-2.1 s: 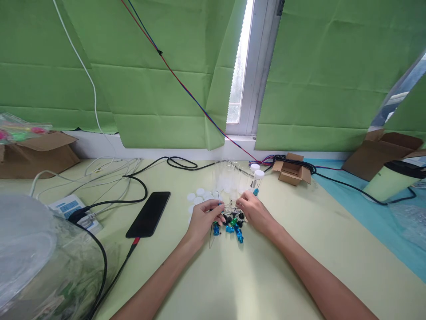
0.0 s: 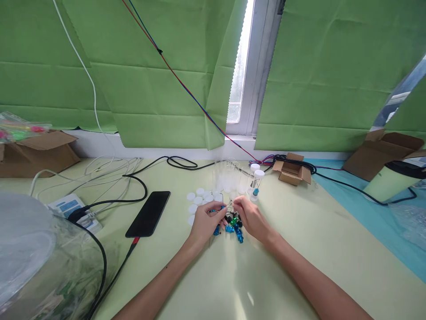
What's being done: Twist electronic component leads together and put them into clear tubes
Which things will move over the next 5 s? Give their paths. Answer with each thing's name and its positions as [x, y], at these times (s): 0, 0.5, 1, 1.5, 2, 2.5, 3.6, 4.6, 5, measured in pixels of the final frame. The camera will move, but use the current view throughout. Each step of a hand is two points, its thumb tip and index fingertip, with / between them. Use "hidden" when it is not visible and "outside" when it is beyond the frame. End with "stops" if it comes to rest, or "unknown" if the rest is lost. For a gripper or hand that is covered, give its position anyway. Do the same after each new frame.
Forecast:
blue capacitor with wire leads: [215, 211] [222, 209] [222, 211] [222, 212] [222, 214] [222, 215] [222, 210] [222, 208] [224, 207]
left hand: [231, 208]/[228, 208] [229, 209]/[229, 208] [228, 211]/[228, 210] [227, 212]/[229, 211] [225, 214]/[230, 212] [225, 216]/[232, 214] [228, 210]/[227, 208] stops
right hand: [237, 205]/[235, 209] [237, 209]/[229, 212] [241, 208]/[231, 212] [245, 212]/[232, 215] [247, 212]/[232, 216] [246, 211]/[231, 217] [239, 211]/[231, 216] [236, 212]/[229, 214] [237, 214]/[228, 214]

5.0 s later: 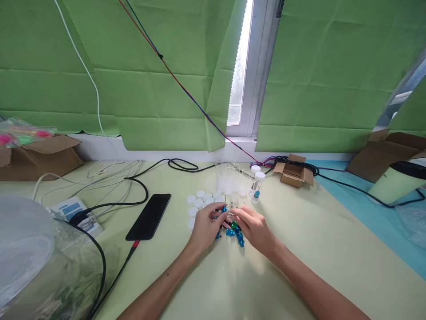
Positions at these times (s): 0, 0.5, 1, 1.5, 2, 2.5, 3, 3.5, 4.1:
left hand: [229, 211]/[227, 206] [231, 210]/[229, 207] [231, 211]/[229, 204] [231, 211]/[230, 207] [233, 214]/[232, 206] [234, 212]/[233, 207] [234, 213]/[229, 210] [232, 209]/[230, 214] [223, 203]/[222, 206]
right hand: [237, 217]/[229, 216] [233, 213]/[228, 216] [238, 209]/[232, 211] [242, 206]/[236, 208] [244, 203]/[238, 208] [243, 205]/[238, 205] [242, 203]/[236, 209] [241, 204]/[235, 210] [247, 198]/[245, 203]

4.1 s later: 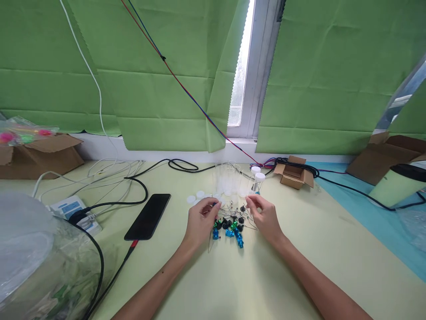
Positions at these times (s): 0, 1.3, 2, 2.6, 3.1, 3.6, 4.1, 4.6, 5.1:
blue capacitor with wire leads: hidden [215, 207] [219, 213] [224, 218] [225, 220] [225, 221] [219, 212] stops
small component with thin wire leads: hidden hidden [239, 208] [230, 214] [231, 216] [231, 217] [221, 204] [219, 202] [218, 202]
left hand: [223, 204]/[221, 206] [222, 205]/[223, 207] [226, 212]/[228, 215] [230, 217]/[233, 218] [232, 220]/[237, 218] [233, 219]/[236, 221] [228, 210]/[226, 212] [227, 208]/[224, 211] [227, 208]/[226, 208]
right hand: [247, 199]/[244, 204] [242, 207]/[242, 213] [245, 201]/[242, 200] [234, 212]/[234, 214] [234, 213]/[233, 215] [232, 213]/[232, 216] [238, 208]/[234, 205] [237, 210]/[232, 208] [237, 211]/[233, 210]

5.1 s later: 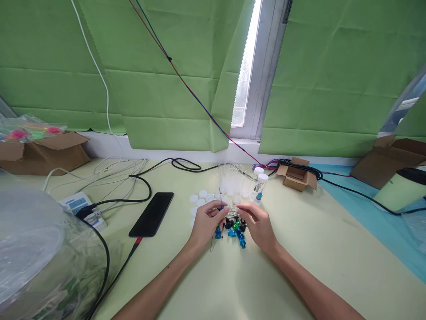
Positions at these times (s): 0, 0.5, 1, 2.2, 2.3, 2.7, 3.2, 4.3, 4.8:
blue capacitor with wire leads: [221, 208] [220, 209] [223, 213] [225, 216] [225, 216] [225, 216] [225, 217] hidden [225, 217]
small component with thin wire leads: [221, 202] [220, 201] [221, 201] [232, 210] stops
left hand: [230, 208]/[228, 208] [230, 208]/[228, 205] [227, 203]/[228, 208] [229, 206]/[232, 213] [229, 206]/[232, 213] [228, 206]/[232, 213] [228, 206]/[231, 214] [229, 208]/[230, 220] [228, 205]/[229, 216]
right hand: [240, 211]/[236, 209] [240, 211]/[235, 210] [239, 211]/[235, 211] [240, 208]/[238, 214] [240, 208]/[239, 214] [239, 207]/[238, 212] [240, 207]/[238, 209] [239, 207]/[241, 219] [239, 207]/[236, 212]

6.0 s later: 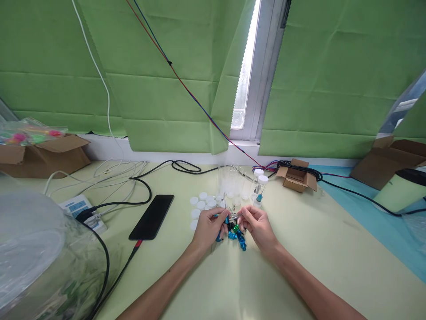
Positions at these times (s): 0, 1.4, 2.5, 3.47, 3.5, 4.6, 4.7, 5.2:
blue capacitor with wire leads: [226, 220] [226, 219] [226, 211] stops
right hand: [243, 207]/[239, 216] [240, 209]/[240, 218] [245, 208]/[240, 209] [244, 208]/[240, 212] [245, 207]/[240, 212] [241, 210]/[240, 206] [241, 211]/[239, 207] [242, 211]/[239, 210]

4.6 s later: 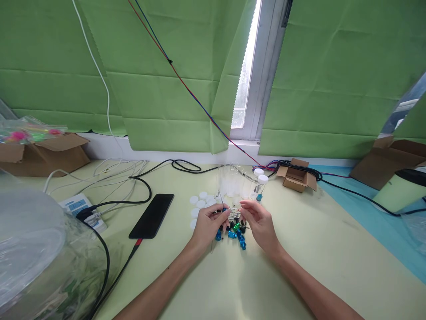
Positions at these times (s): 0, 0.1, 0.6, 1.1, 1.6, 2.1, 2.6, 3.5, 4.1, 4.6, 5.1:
left hand: [232, 210]/[231, 212] [233, 210]/[231, 212] [233, 211]/[232, 213] [232, 211]/[232, 212] [234, 213]/[233, 214] [233, 210]/[231, 212] [235, 212]/[233, 213] [236, 217]/[238, 220] [233, 212]/[232, 214] stops
right hand: [241, 209]/[240, 205] [241, 210]/[239, 207] [241, 210]/[239, 210] [241, 209]/[241, 217] [241, 208]/[243, 219] [239, 212]/[237, 208] [242, 212]/[238, 214] [244, 206]/[245, 220] [242, 212]/[239, 206] [242, 211]/[239, 209] [242, 211]/[241, 218]

